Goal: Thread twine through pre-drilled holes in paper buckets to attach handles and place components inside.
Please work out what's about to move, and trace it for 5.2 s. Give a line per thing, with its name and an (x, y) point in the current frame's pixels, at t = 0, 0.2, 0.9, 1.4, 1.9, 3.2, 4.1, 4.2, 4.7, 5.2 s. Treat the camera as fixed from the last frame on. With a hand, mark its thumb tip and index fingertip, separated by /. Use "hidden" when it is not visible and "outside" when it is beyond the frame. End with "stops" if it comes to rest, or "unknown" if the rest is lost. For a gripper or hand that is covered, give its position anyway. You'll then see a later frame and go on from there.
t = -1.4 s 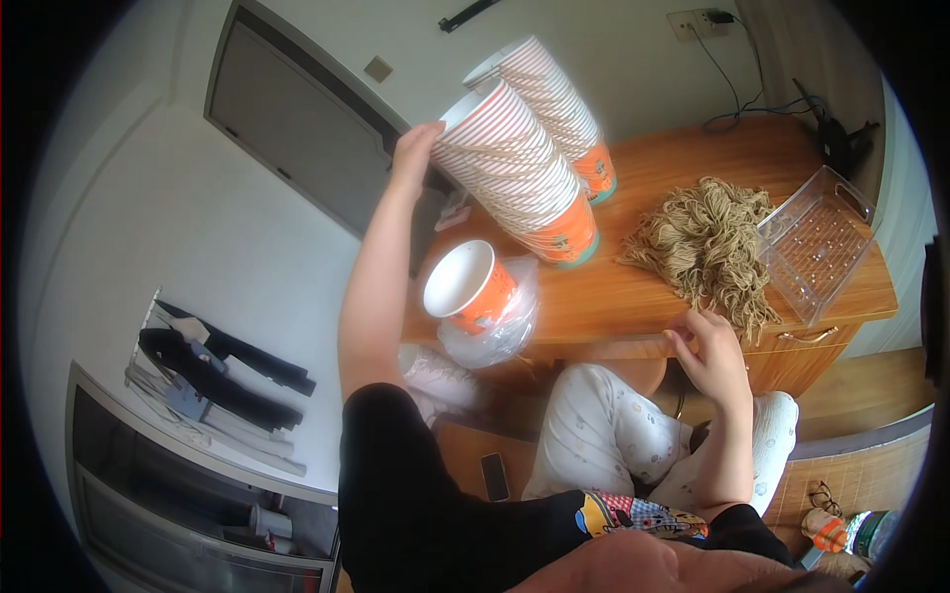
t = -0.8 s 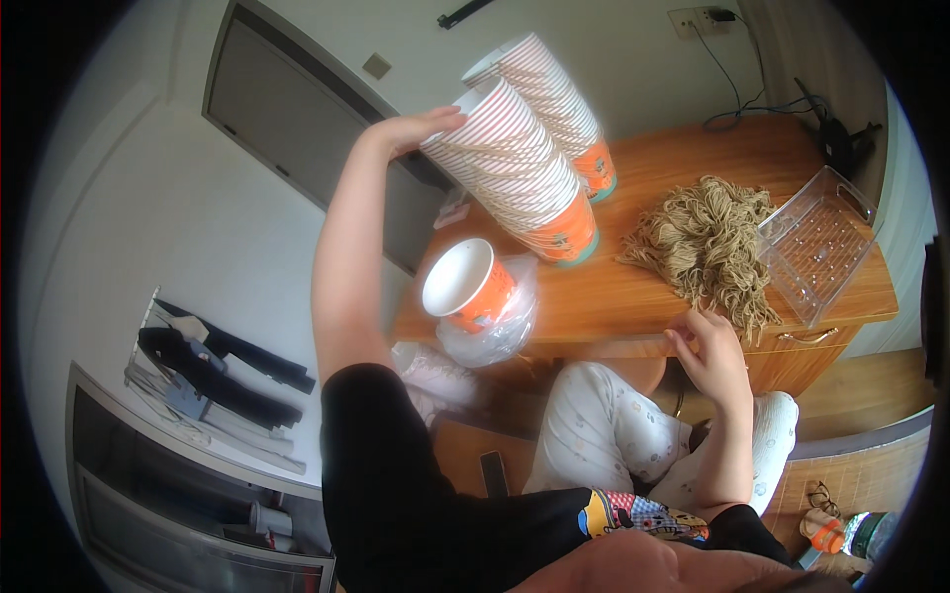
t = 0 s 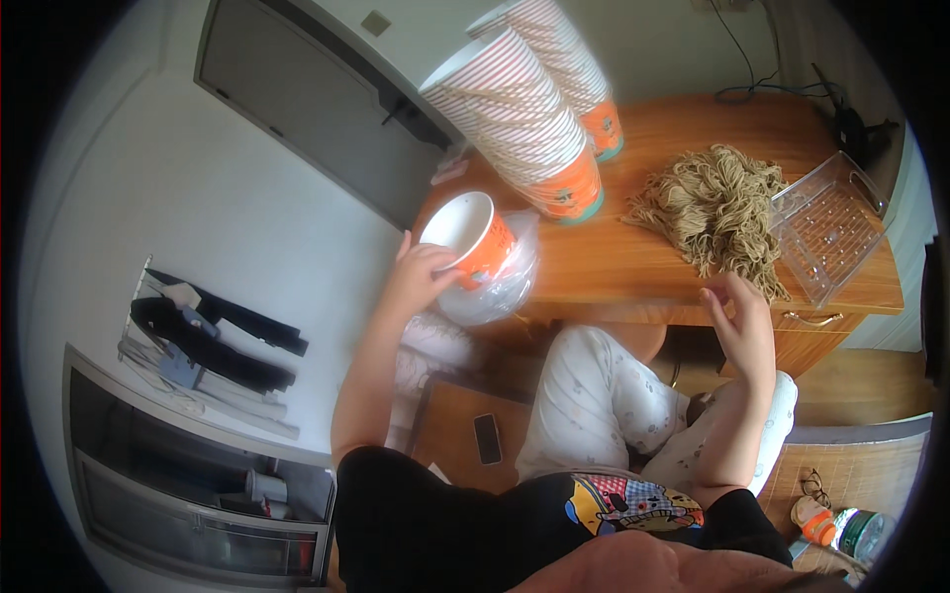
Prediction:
orange paper bucket with white interior: (469, 242) (468, 237) (561, 272) (619, 254) (617, 249) (633, 224) (632, 216) stops
single strand of tan twine: hidden hidden (773, 271) (770, 269) (760, 287) (845, 312) (890, 460) (888, 472) (849, 444) (681, 481)
left hand: (456, 273)/(453, 259) (444, 262)/(441, 256) (541, 324)/(514, 308) (635, 316)/(616, 301) (573, 287)/(555, 257) (636, 279)/(572, 211) (753, 282)/(744, 262) (752, 260)/(744, 250) (786, 300)/(795, 263) (646, 490)/(738, 463)
right hand: (709, 294)/(714, 289) (715, 297)/(721, 294) (770, 275)/(779, 263) (770, 262)/(775, 253) (753, 271)/(758, 263) (868, 353)/(888, 366) unknown

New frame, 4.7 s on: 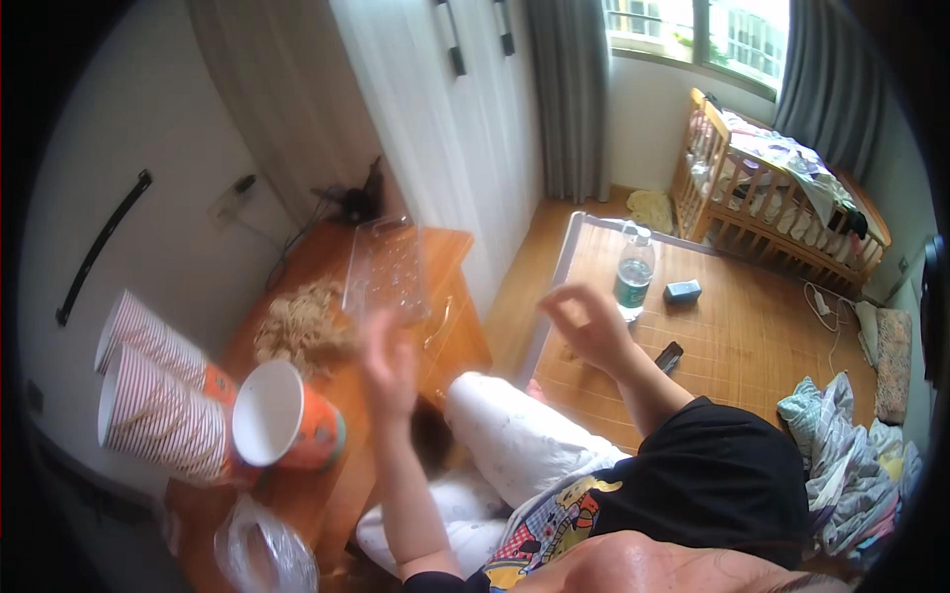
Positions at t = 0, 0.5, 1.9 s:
single strand of tan twine: (520, 304) (496, 457) (538, 494)
left hand: (400, 337)/(384, 317) (486, 482)/(501, 408) (547, 516)/(537, 468)
right hand: (550, 311)/(554, 303) (510, 465)/(507, 460) (546, 498)/(540, 499)

